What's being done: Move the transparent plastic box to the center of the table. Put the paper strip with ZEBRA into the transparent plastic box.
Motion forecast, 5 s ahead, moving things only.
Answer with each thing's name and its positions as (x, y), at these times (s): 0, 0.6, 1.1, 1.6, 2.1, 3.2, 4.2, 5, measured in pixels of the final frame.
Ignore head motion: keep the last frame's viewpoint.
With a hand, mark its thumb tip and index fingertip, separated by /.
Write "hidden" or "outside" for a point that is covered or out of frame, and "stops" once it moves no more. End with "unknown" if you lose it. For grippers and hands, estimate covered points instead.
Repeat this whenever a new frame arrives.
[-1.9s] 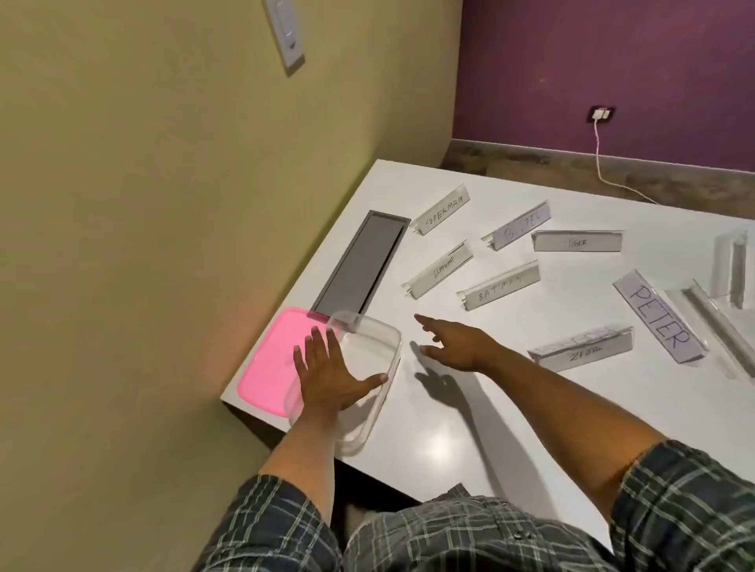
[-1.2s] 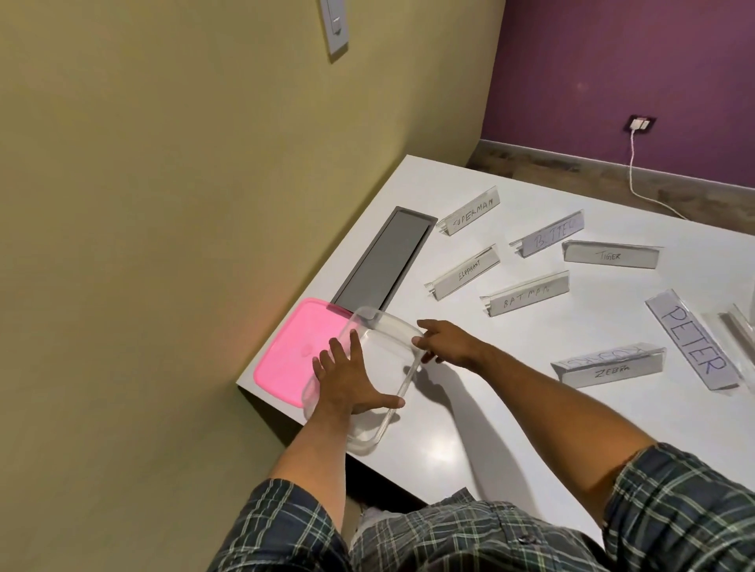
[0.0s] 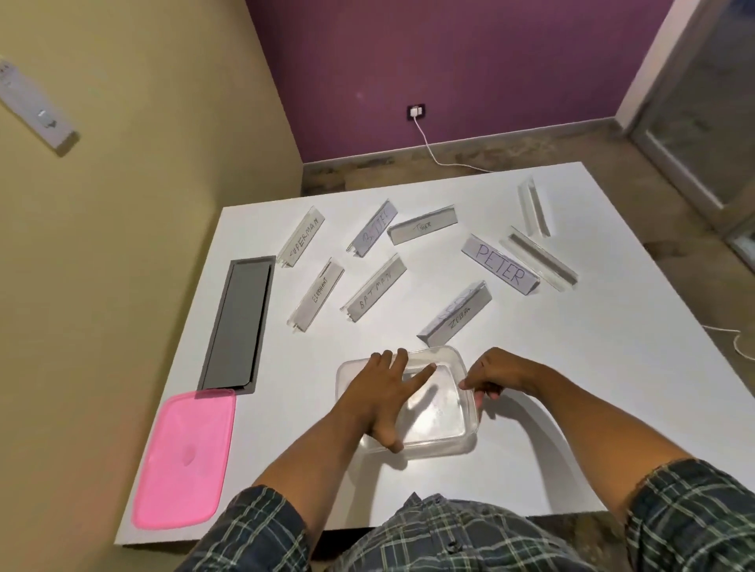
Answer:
transparent plastic box: (408, 402) (429, 408) stops
ZEBRA name strip: (455, 315) (455, 315) (455, 315) (455, 315) (455, 308) (425, 317) (402, 349) (428, 387)
left hand: (399, 454)/(432, 362) (424, 462)/(447, 366) (430, 356)/(414, 349) (428, 340)/(414, 340) (438, 328)/(424, 327) (383, 327)/(384, 316) (361, 365)/(354, 354) (375, 403)/(370, 395)
right hand: (468, 389)/(480, 398) (485, 396)/(498, 402) (470, 352)/(490, 371) (476, 311)/(491, 289) (469, 304)/(486, 274) (455, 310)/(467, 293) (436, 365)/(435, 324) (465, 398)/(460, 361)

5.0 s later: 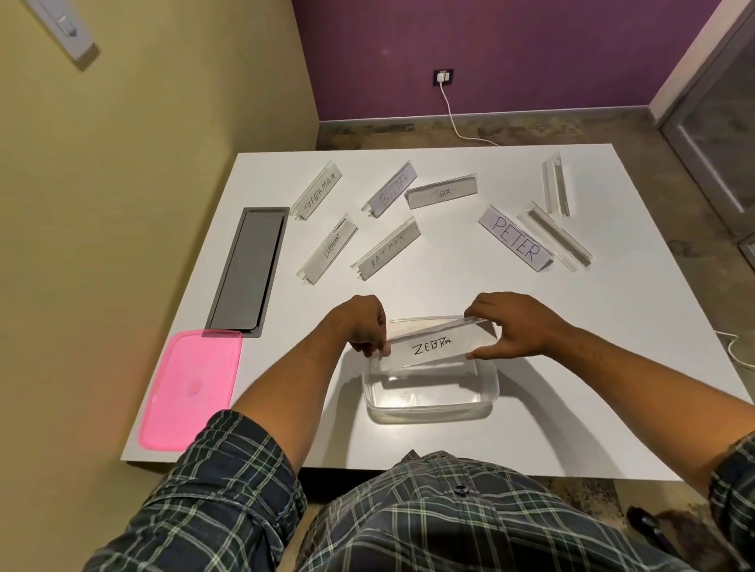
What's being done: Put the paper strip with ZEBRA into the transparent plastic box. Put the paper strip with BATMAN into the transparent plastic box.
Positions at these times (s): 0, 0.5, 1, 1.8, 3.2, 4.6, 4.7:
ZEBRA name strip: (434, 344) (420, 348) stops
BATMAN name strip: (387, 249) (387, 249) (387, 249) (387, 249) (383, 248) (427, 341) (425, 355)
left hand: (380, 354)/(376, 347) (382, 347)/(380, 337) (380, 355)/(384, 351) (404, 336)/(397, 336) (361, 265)/(353, 260) (383, 350)/(369, 343) (384, 358)/(373, 348)
right hand: (470, 357)/(469, 323) (453, 365)/(460, 337) (466, 350)/(456, 340) (449, 353)/(454, 345) (401, 240)/(411, 212) (470, 353)/(474, 322) (467, 363)/(469, 333)

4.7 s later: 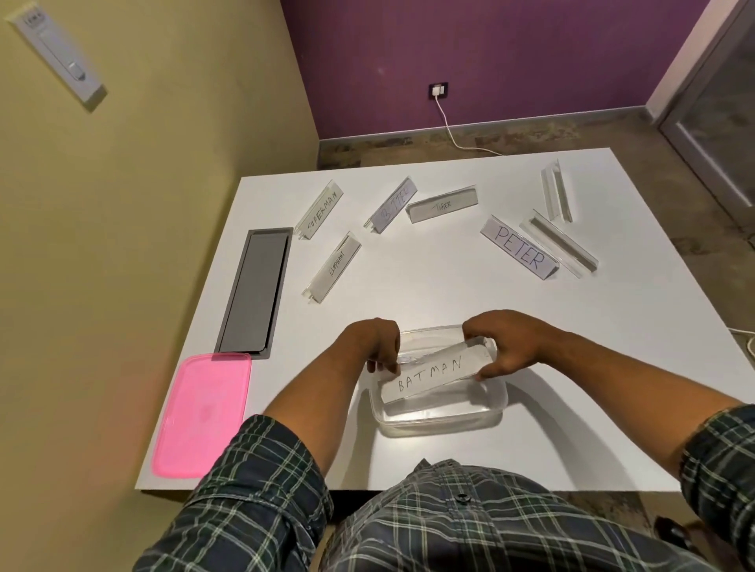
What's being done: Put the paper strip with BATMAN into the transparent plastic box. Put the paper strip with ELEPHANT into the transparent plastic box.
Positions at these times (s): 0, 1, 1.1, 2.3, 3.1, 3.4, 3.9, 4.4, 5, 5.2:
BATMAN name strip: (434, 372) (432, 399) (432, 401) stops
ELEPHANT name strip: (332, 267) (332, 267) (332, 267) (332, 267) (332, 267) (332, 263) (338, 270) (374, 288) (426, 324) (431, 334)
left hand: (393, 376)/(382, 367) (394, 396)/(395, 379) (395, 401)/(395, 382) (345, 294)/(339, 307) (321, 291)/(296, 278) (312, 290)/(300, 278) (305, 293)/(305, 285) (322, 299)/(330, 299) (362, 324)/(369, 331) (375, 329)/(378, 338)
right hand: (477, 378)/(477, 348) (474, 394)/(463, 380) (477, 392)/(465, 383) (390, 287)/(391, 276) (347, 260)/(356, 231) (348, 251)/(354, 216) (367, 259)/(358, 232) (414, 285)/(404, 257) (468, 331)/(462, 300) (475, 343)/(470, 313)

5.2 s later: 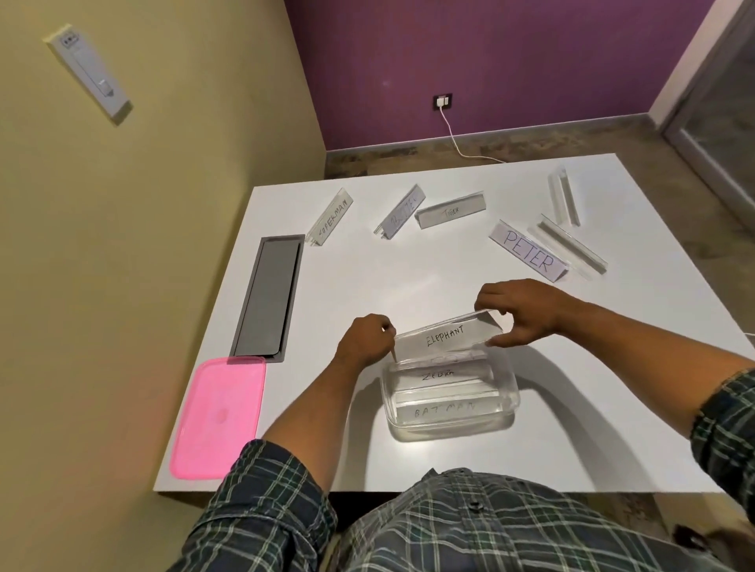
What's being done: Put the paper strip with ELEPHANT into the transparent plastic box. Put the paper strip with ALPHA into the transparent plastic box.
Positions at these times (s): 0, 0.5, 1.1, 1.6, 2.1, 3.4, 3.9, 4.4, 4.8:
ELEPHANT name strip: (445, 335) (446, 348) (442, 363) (434, 372) (436, 374) (446, 371) stops
ALPHA / PETER name strip: (528, 251) (528, 251) (528, 251) (528, 251) (528, 251) (528, 251) (528, 251) (528, 251) (499, 247)
left hand: (389, 330)/(392, 339) (395, 343)/(388, 357) (387, 366)/(391, 364) (376, 368)/(383, 365) (377, 365)/(382, 365) (485, 302)/(472, 307) (540, 297)/(527, 266) (544, 292)/(524, 267) (514, 248)/(516, 271)
right hand: (488, 343)/(482, 313) (488, 350)/(482, 320) (483, 365)/(483, 343) (483, 365)/(462, 346) (502, 369)/(487, 363) (531, 295)/(542, 273) (566, 285)/(570, 273) (558, 292)/(561, 273) (514, 290)/(520, 264)

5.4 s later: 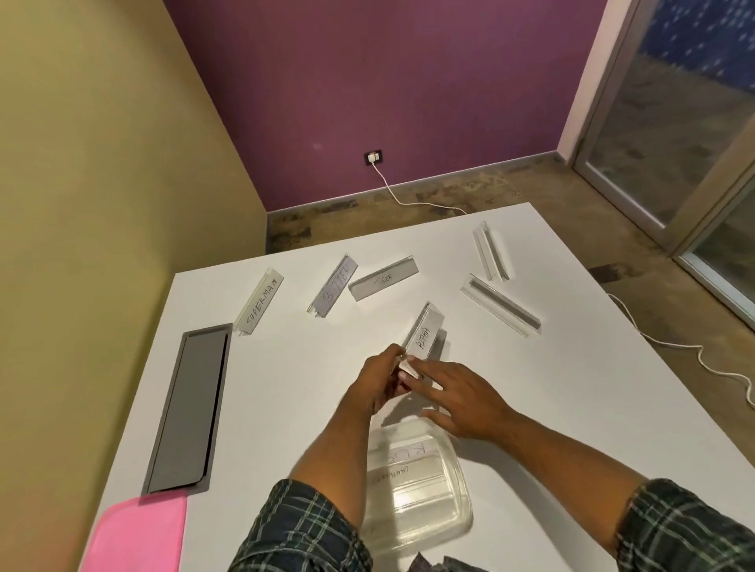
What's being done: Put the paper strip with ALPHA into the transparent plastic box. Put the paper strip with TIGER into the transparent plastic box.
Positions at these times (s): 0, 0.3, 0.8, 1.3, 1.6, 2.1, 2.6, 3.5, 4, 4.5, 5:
ALPHA / PETER name strip: (421, 337) (390, 367) (383, 440) (392, 480) (396, 494) (399, 504) (399, 514) stops
left hand: (405, 354)/(415, 360) (355, 385)/(354, 392) (327, 452)/(333, 459) (348, 505)/(357, 500) (356, 526)/(358, 516) (357, 534)/(359, 519) (355, 534)/(354, 514) (371, 488)/(359, 487) (344, 383)/(344, 376) (354, 338)/(342, 320) (368, 300)/(347, 283)
right hand: (422, 412)/(408, 372) (425, 402)/(418, 352) (412, 467)/(393, 409) (430, 507)/(403, 452) (436, 512)/(404, 463) (449, 508)/(409, 472) (449, 501)/(418, 483) (408, 475)/(405, 466) (397, 366)/(397, 364) (410, 324)/(414, 296) (401, 284)/(420, 258)

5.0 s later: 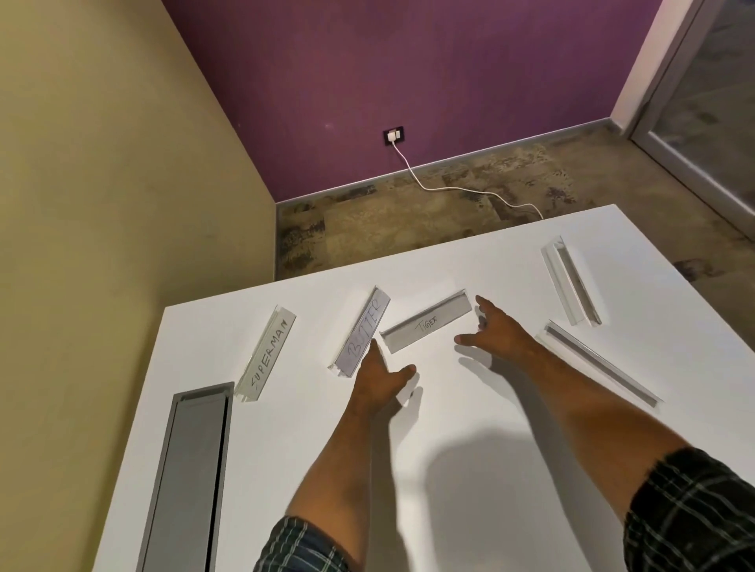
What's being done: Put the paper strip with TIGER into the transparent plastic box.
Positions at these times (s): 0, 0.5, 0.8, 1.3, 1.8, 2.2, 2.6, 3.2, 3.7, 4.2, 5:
TIGER / CHAN name strip: (426, 322) (425, 324) (432, 360) (415, 430) (375, 538) outside outside outside outside outside outside
left hand: (412, 368)/(381, 337) (414, 359)/(398, 343) (410, 378)/(398, 368) (366, 443)/(355, 439) (335, 525)/(320, 487) outside/(392, 524) outside outside outside outside outside
right hand: (456, 342)/(478, 298) (447, 330)/(466, 293) (489, 357)/(485, 336) (488, 463)/(462, 429) outside outside outside outside outside outside outside

